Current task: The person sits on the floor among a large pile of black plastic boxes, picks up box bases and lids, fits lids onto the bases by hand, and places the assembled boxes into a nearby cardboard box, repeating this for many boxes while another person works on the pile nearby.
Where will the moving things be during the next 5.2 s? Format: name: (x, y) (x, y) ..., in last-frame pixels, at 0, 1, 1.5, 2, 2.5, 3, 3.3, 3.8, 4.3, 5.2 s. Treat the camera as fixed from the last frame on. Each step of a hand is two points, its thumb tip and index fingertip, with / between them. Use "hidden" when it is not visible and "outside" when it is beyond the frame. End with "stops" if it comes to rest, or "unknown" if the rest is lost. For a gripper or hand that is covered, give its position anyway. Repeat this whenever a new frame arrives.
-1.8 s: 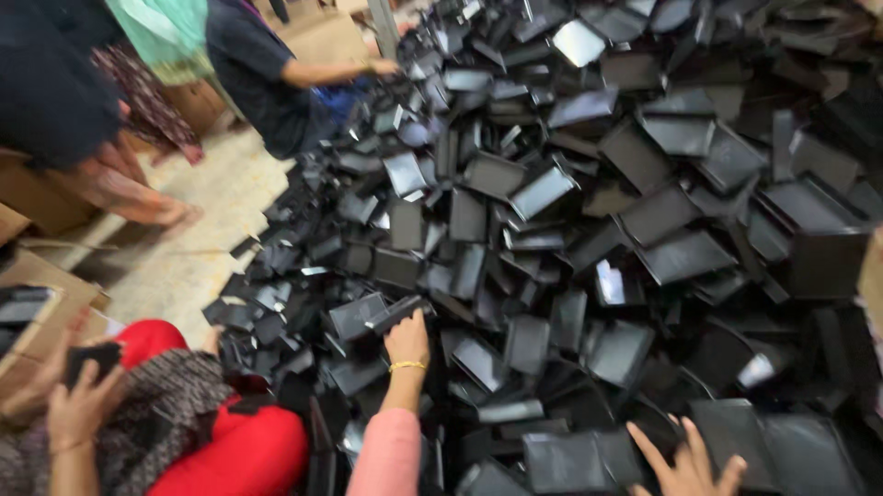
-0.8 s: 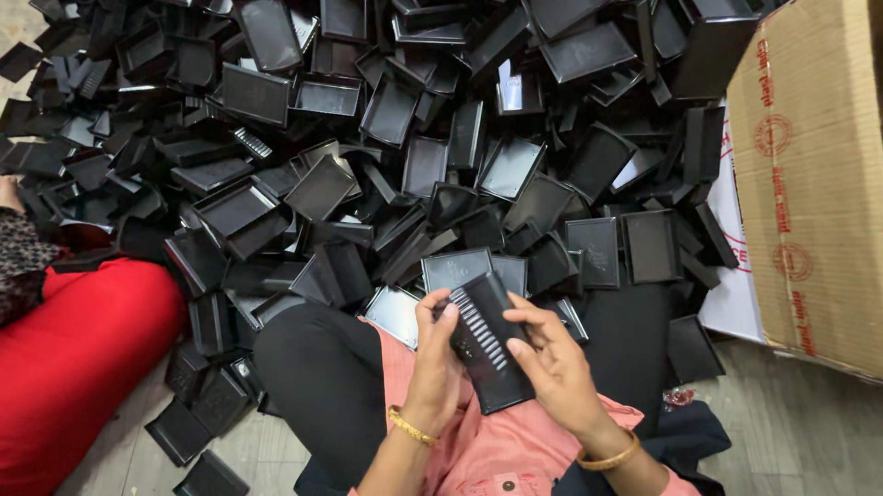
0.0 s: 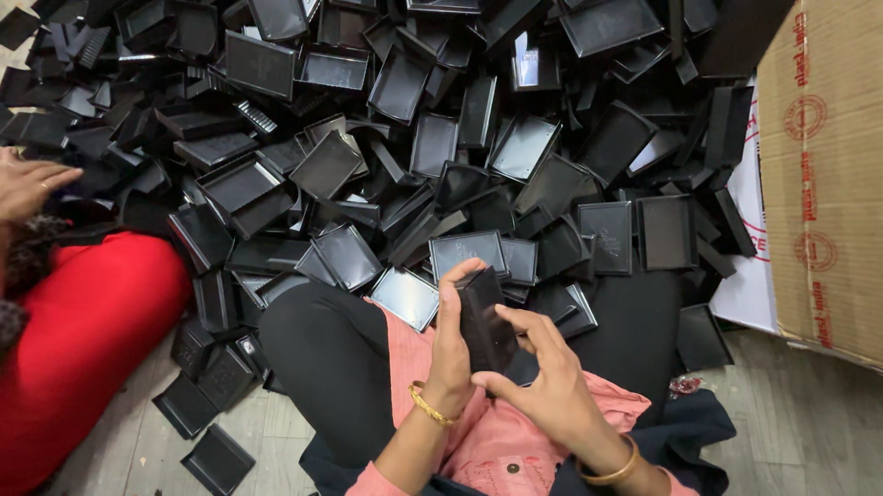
black plastic box base: (476, 320) (867, 86) hidden hidden hidden hidden hidden hidden hidden hidden
black plastic box lid: (494, 320) (873, 90) hidden hidden hidden hidden hidden hidden hidden hidden
black plastic box base: hidden hidden (309, 263) (440, 308) (436, 320) hidden hidden hidden hidden hidden
black plastic box lid: hidden hidden (466, 279) (464, 305) (434, 337) hidden hidden hidden hidden hidden
black plastic box base: hidden hidden hidden hidden hidden hidden (325, 173) (402, 273) (456, 301) (495, 356)
black plastic box lid: hidden hidden hidden hidden hidden hidden hidden (526, 286) (473, 318) (486, 366)
left hand: (443, 286)/(477, 266) (363, 221)/(370, 205) (288, 253)/(273, 223) (409, 272)/(446, 251) (364, 276)/(393, 295) (238, 168)/(183, 173) (299, 195)/(283, 177) (384, 277)/(382, 260) (448, 286)/(454, 260) (458, 284)/(472, 295)
right hand: (481, 380)/(503, 310) (860, 197)/(827, 174) (481, 312)/(472, 268) (469, 336)/(478, 274) (465, 361)/(479, 317) (740, 232)/(755, 188) (491, 280)/(503, 220) (545, 266)/(549, 248) (464, 356)/(470, 312) (496, 331)/(476, 326)

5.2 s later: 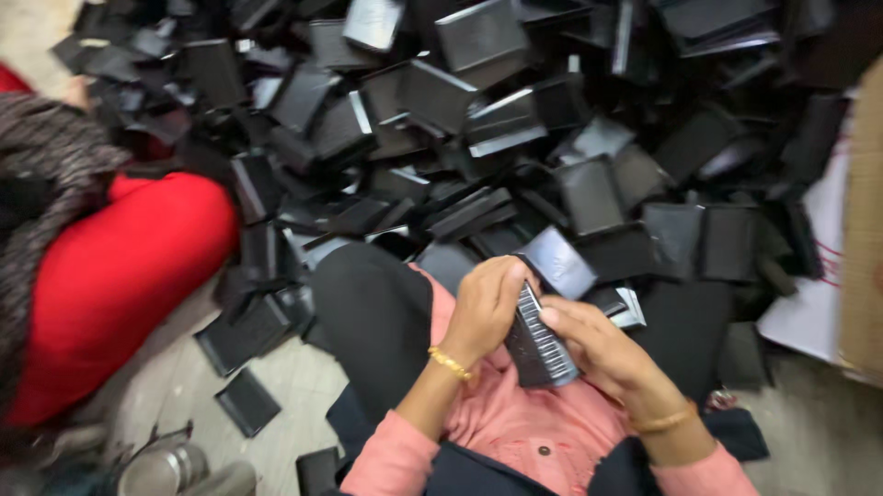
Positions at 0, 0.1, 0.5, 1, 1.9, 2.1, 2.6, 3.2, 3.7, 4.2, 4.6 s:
black plastic box base: (538, 342) (529, 317) (602, 240) hidden hidden hidden hidden hidden hidden hidden hidden
black plastic box lid: (528, 350) (524, 338) (602, 244) hidden hidden hidden hidden hidden hidden hidden hidden
black plastic box base: hidden hidden hidden (366, 198) (484, 288) (492, 289) (503, 290) hidden hidden hidden hidden
black plastic box lid: hidden hidden hidden (583, 187) (518, 275) (508, 282) (499, 306) hidden hidden hidden hidden
black plastic box base: hidden hidden hidden hidden hidden hidden hidden (265, 314) (398, 292) (488, 286) (511, 292)
black plastic box lid: hidden hidden hidden hidden hidden hidden hidden hidden (516, 274) (521, 287) (525, 291)
left hand: (514, 264)/(524, 278) (478, 249)/(489, 269) (443, 225)/(435, 226) (374, 211)/(351, 182) (443, 239)/(483, 225) (448, 240)/(490, 230) (430, 241)/(455, 260) (306, 330)/(281, 275) (356, 268)/(383, 223) (449, 252)/(491, 223) (476, 256)/(509, 230)
right hand: (543, 317)/(518, 310) (528, 336)/(521, 320) (632, 264)/(648, 260) (556, 206)/(604, 153) (515, 330)/(532, 272) (509, 338)/(522, 283) (518, 329)/(536, 307) (599, 260)/(618, 217) (520, 310)/(548, 244) (508, 336)/(541, 268) (508, 339)/(536, 276)

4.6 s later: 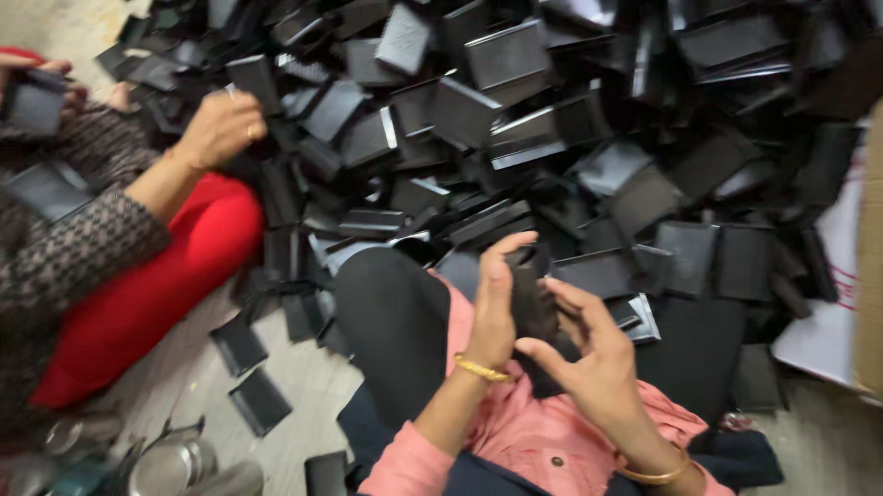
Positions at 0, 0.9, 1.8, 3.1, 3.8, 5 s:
black plastic box base: hidden hidden (479, 280) (877, 184) hidden hidden
black plastic box lid: hidden hidden (521, 270) outside hidden hidden
large open cardboard box with red-printed tape: (864, 248) (864, 248) (864, 248) (864, 248) outside outside
left hand: (495, 264)/(527, 240) (354, 231)/(349, 231) (447, 254)/(468, 227) (356, 142)/(354, 121) outside (460, 121)/(373, 76)
right hand: (523, 347)/(551, 286) (768, 264)/(760, 261) (539, 322)/(565, 300) (859, 240)/(879, 251) outside outside

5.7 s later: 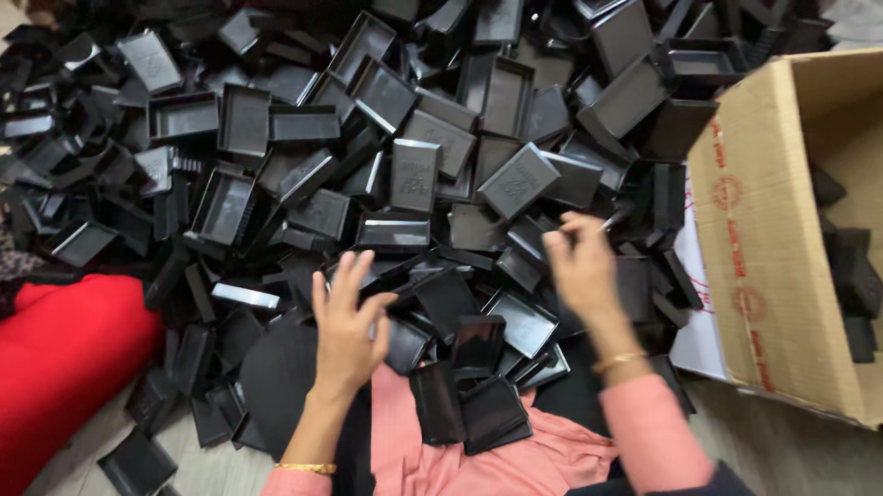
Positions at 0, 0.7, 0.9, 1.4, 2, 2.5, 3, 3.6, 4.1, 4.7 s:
black plastic box base: hidden (401, 320) (451, 333) (450, 354) (464, 357) hidden hidden hidden hidden hidden
black plastic box lid: hidden (561, 284) (531, 302) (463, 351) (462, 375) hidden hidden hidden hidden hidden
black plastic box base: hidden hidden hidden hidden hidden (453, 311) (406, 323) (454, 340) (439, 378) outside
black plastic box lid: hidden hidden hidden hidden hidden hidden (539, 288) (466, 344) (436, 397) outside
left hand: (378, 309)/(386, 291) (416, 319)/(405, 304) (423, 330)/(411, 288) (425, 321)/(448, 297) (410, 307)/(427, 320) (434, 307)/(426, 283) (375, 296)/(412, 277) (456, 324)/(460, 301) (417, 338)/(405, 350) (483, 308)/(473, 309)
right hand: (557, 239)/(575, 231) (551, 313)/(576, 272) (540, 337)/(540, 296) (465, 386)/(480, 328) (493, 372)/(508, 354) (525, 313)/(490, 269) (523, 307)/(532, 249) (457, 362)/(460, 312) (456, 417)/(449, 379) (697, 305)/(687, 286)

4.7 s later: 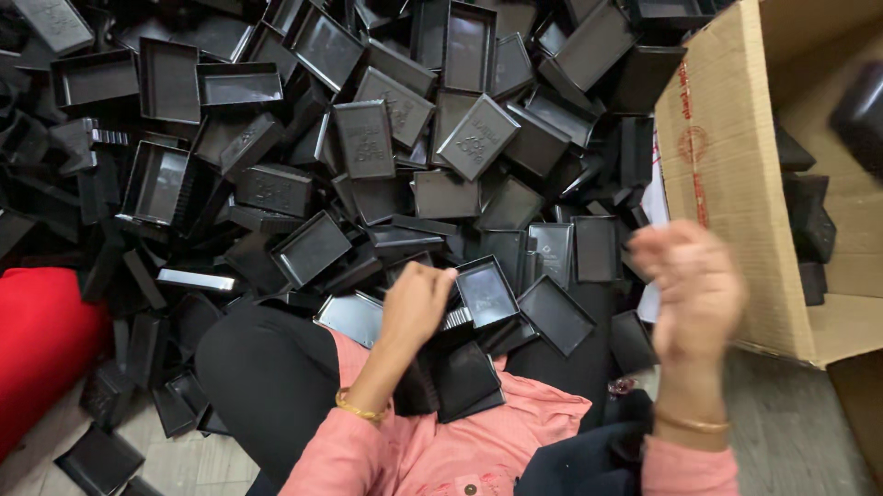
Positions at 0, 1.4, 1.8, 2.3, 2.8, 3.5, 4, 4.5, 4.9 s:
black plastic box base: (448, 317) (422, 360) (421, 346) hidden hidden hidden hidden hidden hidden
black plastic box base: hidden hidden hidden (408, 304) (400, 348) (403, 335) (407, 354) hidden hidden
black plastic box lid: hidden hidden hidden hidden (531, 235) (429, 325) (401, 370) hidden hidden
black plastic box base: hidden hidden hidden hidden hidden hidden hidden (365, 262) (318, 286)
left hand: (453, 275)/(443, 276) (369, 302)/(406, 307) (361, 301)/(385, 308) (390, 316)/(385, 282) (360, 303)/(382, 276) (350, 295)/(396, 285) (338, 306)/(365, 325) (374, 267)/(357, 255) (321, 315)/(301, 303)
right hand: (662, 259)/(653, 240) (446, 385)/(431, 348) (469, 356)/(478, 336) (523, 253)/(538, 240) (513, 234)/(526, 220) (434, 381)/(446, 303) (422, 404)/(439, 357) (659, 236)/(629, 221) (422, 264)/(408, 231)

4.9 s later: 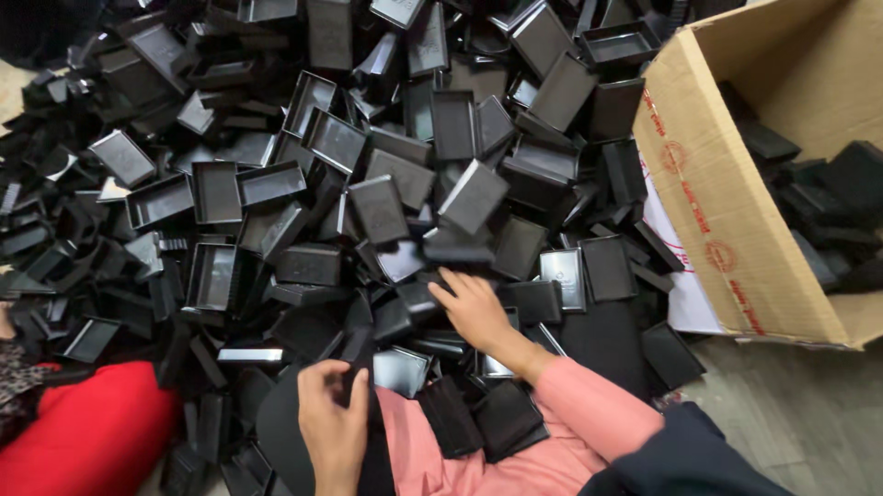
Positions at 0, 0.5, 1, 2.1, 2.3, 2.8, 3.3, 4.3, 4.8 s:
black plastic box base: (356, 344) (450, 376) (456, 382) hidden hidden hidden hidden hidden hidden
black plastic box lid: (421, 296) (465, 375) (469, 378) hidden hidden hidden hidden hidden hidden
black plastic box base: hidden hidden hidden hidden hidden (136, 300) (217, 259) (465, 364) (483, 407)
black plastic box lid: hidden hidden hidden (521, 307) (517, 303) (598, 329) (594, 332) (481, 364) (490, 403)
left hand: (363, 372)/(343, 363) (427, 353)/(449, 331) (419, 349)/(440, 330) (415, 339)/(406, 320) (415, 308)/(393, 279) (164, 295)/(138, 308) (262, 307)/(237, 294) (431, 343)/(448, 310) (461, 350)/(460, 355)
right hand: (449, 310)/(431, 281) (475, 409)/(484, 338) (463, 419)/(465, 354) (552, 323)/(554, 299) (506, 350)/(511, 311) (603, 332)/(615, 299) (588, 360)/(603, 312) (484, 395)/(492, 339) (501, 390)/(478, 388)

